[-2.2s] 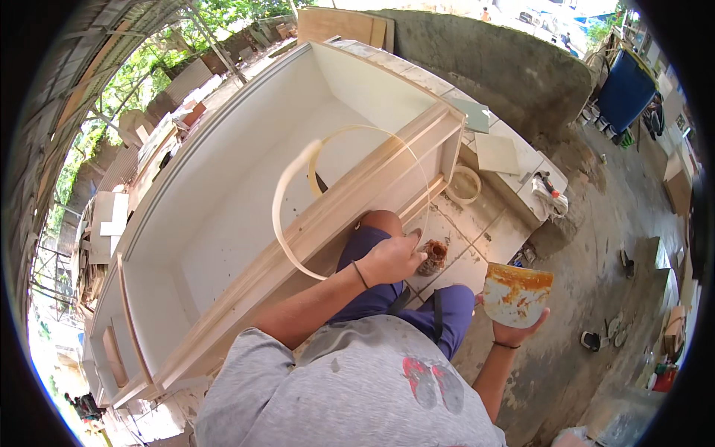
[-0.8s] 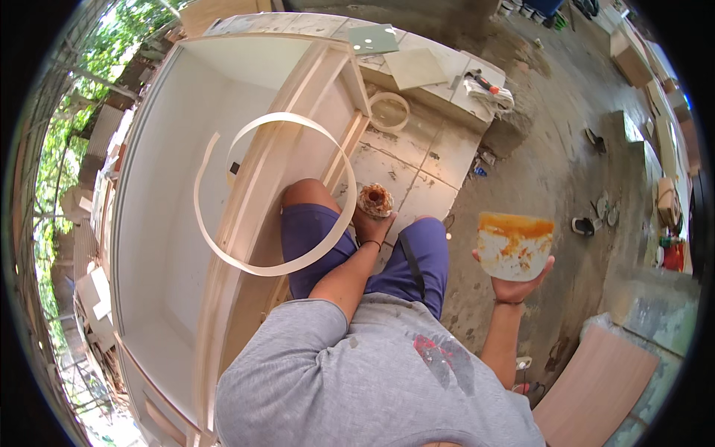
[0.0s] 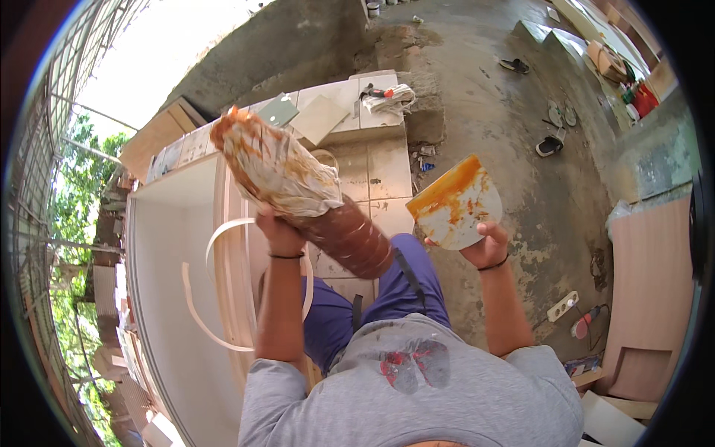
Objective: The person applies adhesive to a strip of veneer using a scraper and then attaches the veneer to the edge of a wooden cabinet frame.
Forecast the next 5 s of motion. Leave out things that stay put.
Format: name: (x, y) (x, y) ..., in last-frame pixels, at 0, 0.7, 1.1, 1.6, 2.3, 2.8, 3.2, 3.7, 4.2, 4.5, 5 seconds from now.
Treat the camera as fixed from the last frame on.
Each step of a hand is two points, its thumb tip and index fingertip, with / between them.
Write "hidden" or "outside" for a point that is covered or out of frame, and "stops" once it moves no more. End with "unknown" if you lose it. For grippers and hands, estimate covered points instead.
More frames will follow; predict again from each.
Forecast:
glue-stained white scraper: (456, 203) (408, 250) (392, 254) (383, 253) (414, 190) (455, 150) (476, 178) (490, 169) (476, 180) (447, 180) (435, 189)
plastic bottle of amber glue: (299, 194) (294, 232) (279, 234) (274, 231) (294, 217) (356, 175) (375, 200) (378, 225) (368, 230) stops
long curled veneer strip: (229, 227) (229, 227) (229, 227) (229, 227) (229, 227) (229, 227) (229, 227) (229, 227) (229, 227) (295, 221) (210, 229)
left hand: (262, 205)/(282, 171) (296, 242)/(309, 208) (283, 239)/(288, 211) (276, 239)/(283, 208) (296, 227)/(312, 192) (363, 199)/(363, 150) (391, 214)/(365, 198) (391, 239)/(354, 224) (355, 249)/(329, 238) (316, 227)/(316, 235) (222, 235)/(232, 247)
right hand: (497, 221)/(463, 185) (429, 259)/(410, 230) (411, 262)/(393, 238) (400, 262)/(382, 237) (423, 213)/(412, 178) (468, 174)/(467, 153) (494, 195)/(493, 166) (507, 187)/(502, 163) (521, 185)/(488, 159) (502, 180)/(455, 158) (486, 185)/(441, 166)

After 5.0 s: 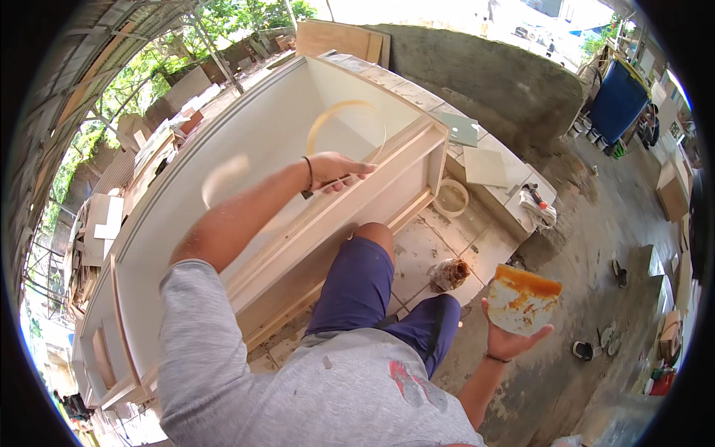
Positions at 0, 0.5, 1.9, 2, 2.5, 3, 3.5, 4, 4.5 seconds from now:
glue-stained white scraper: (522, 299) (467, 206) (392, 176) (390, 172) (394, 173) (396, 173) (399, 174) (378, 174) (356, 196)
long curled veneer strip: (374, 154) (365, 154) (329, 174) (328, 172) (329, 174) (331, 175) (335, 176) (334, 177) (300, 187)
left hand: (373, 168)/(361, 182) (330, 190)/(316, 176) (356, 210)/(343, 191) (356, 210)/(344, 192) (357, 212)/(344, 194) (358, 211)/(345, 192) (358, 210)/(345, 192) (358, 209)/(347, 192) (337, 228)/(326, 204)
right hand: (551, 329)/(539, 289) (522, 220)/(478, 185) (392, 206)/(394, 176) (392, 199)/(393, 169) (396, 201)/(397, 172) (397, 203)/(399, 174) (400, 202)/(402, 175) (383, 196)/(383, 174) (360, 225)/(356, 195)

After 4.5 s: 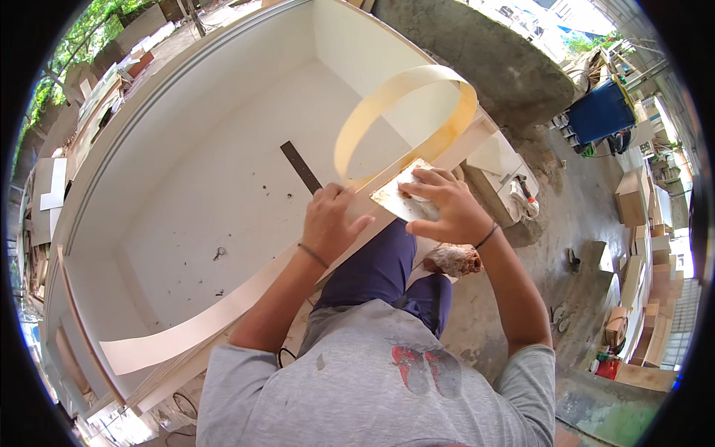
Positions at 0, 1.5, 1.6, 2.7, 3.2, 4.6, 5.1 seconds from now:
glue-stained white scraper: (404, 191) (394, 193) (396, 194) (382, 217) (349, 235) (361, 218) (360, 214)
long curled veneer strip: (366, 190) (357, 208) (358, 208) (350, 207) (322, 212) (322, 232) (321, 231)
left hand: (365, 220)/(351, 189) (357, 231)/(344, 206) (357, 230)/(343, 205) (357, 225)/(343, 199) (317, 258)/(306, 232) (321, 256)/(310, 241) (320, 255)/(310, 241)
right hand: (411, 229)/(401, 188) (397, 230)/(396, 189) (398, 230)/(396, 189) (403, 248)/(377, 206) (342, 274)/(345, 228) (354, 254)/(360, 212) (355, 253)/(360, 212)

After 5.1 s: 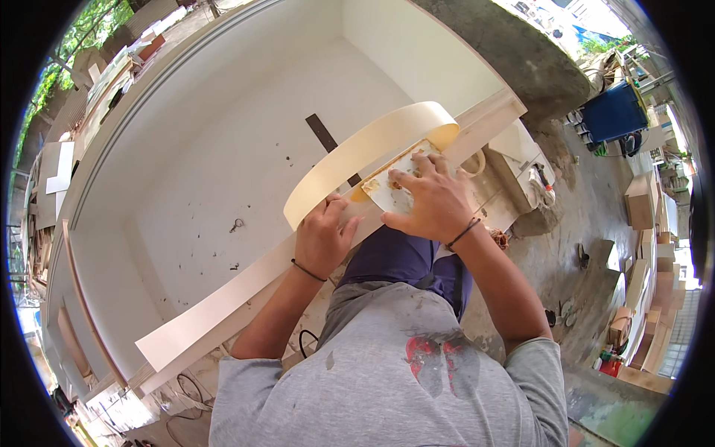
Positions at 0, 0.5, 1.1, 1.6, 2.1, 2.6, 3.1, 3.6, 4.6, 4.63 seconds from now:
glue-stained white scraper: (399, 179) (399, 176) (390, 182) (396, 180) (402, 174) (392, 189) (369, 202) (372, 197) (361, 241) (355, 242)
long curled veneer strip: (357, 194) (358, 192) (351, 187) (355, 183) (352, 186) (350, 196) (337, 205) stops
left hand: (355, 220)/(345, 205) (353, 217)/(345, 203) (342, 209)/(334, 194) (344, 205)/(331, 183) (323, 223)/(308, 199) (337, 221)/(322, 201) (337, 227)/(321, 210) (336, 229)/(321, 209) (330, 233)/(320, 206) (330, 233)/(320, 207)
right hand: (393, 218)/(398, 177) (394, 215)/(397, 174) (391, 219)/(393, 180) (394, 218)/(396, 178) (397, 215)/(401, 174) (391, 226)/(395, 186) (363, 242)/(370, 198) (364, 236)/(373, 194) (359, 270)/(352, 225) (355, 270)/(345, 225)

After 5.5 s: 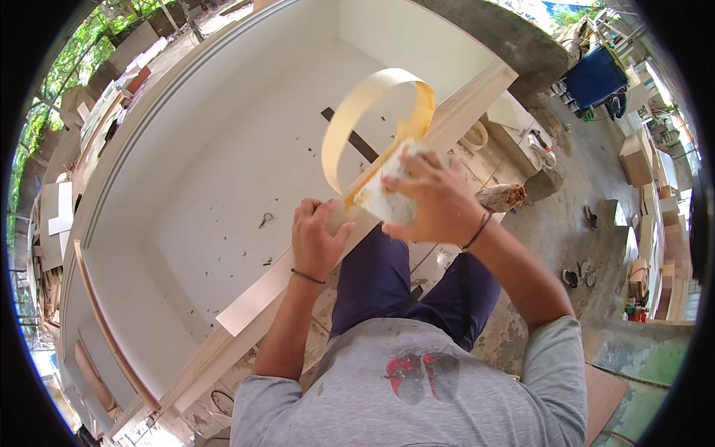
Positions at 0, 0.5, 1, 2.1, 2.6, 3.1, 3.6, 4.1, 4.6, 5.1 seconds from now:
glue-stained white scraper: (393, 186) (436, 132) (438, 126) (449, 144) (396, 194) (387, 184) (390, 179) (387, 177) (392, 173) (397, 174)
long curled veneer strip: (352, 199) (394, 160) (397, 155) (403, 151) (388, 152) (412, 131) (417, 128) (419, 124) (427, 120) (431, 119)
left hand: (347, 226)/(332, 203) (346, 225)/(333, 202) (345, 228)/(332, 203) (345, 224)/(332, 202) (360, 212)/(345, 190) (357, 220)/(340, 195) (356, 217)/(346, 196) (357, 217)/(348, 196) (359, 216)/(351, 200) (348, 210)/(332, 192)
right hand: (395, 228)/(391, 184) (435, 168)/(432, 136) (443, 154)/(437, 130) (454, 169)/(454, 145) (406, 230)/(388, 185) (389, 220)/(386, 179) (391, 214)/(389, 176) (390, 215)/(387, 176) (393, 208)/(392, 170) (397, 208)/(395, 172)

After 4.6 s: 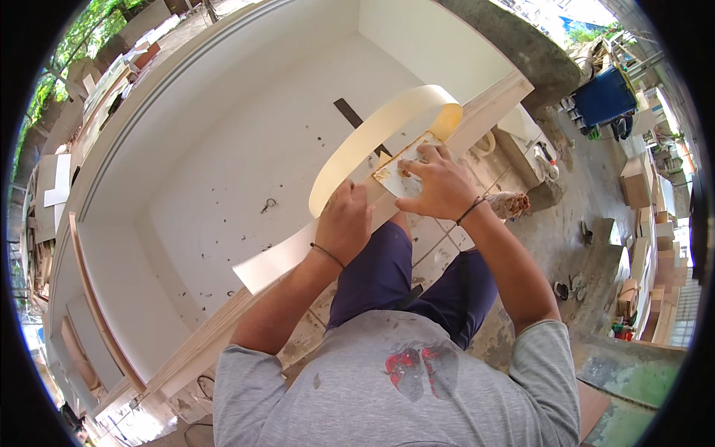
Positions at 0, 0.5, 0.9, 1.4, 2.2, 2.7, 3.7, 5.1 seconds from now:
glue-stained white scraper: (406, 169) (410, 171) (413, 175) (417, 180) (404, 190) (379, 202) (384, 190) (378, 199)
left hand: (369, 209)/(362, 192) (359, 201)/(344, 182) (364, 208)/(344, 169) (369, 203)/(367, 153) (342, 205)/(329, 170) (348, 231)/(330, 204) (351, 229)/(333, 204) (339, 234)/(323, 211)
right hand: (404, 204)/(405, 166) (408, 204)/(408, 169) (413, 207)/(412, 174) (416, 214)/(419, 178) (409, 213)/(390, 183) (375, 239)/(374, 197) (382, 221)/(383, 186) (371, 233)/(374, 194)

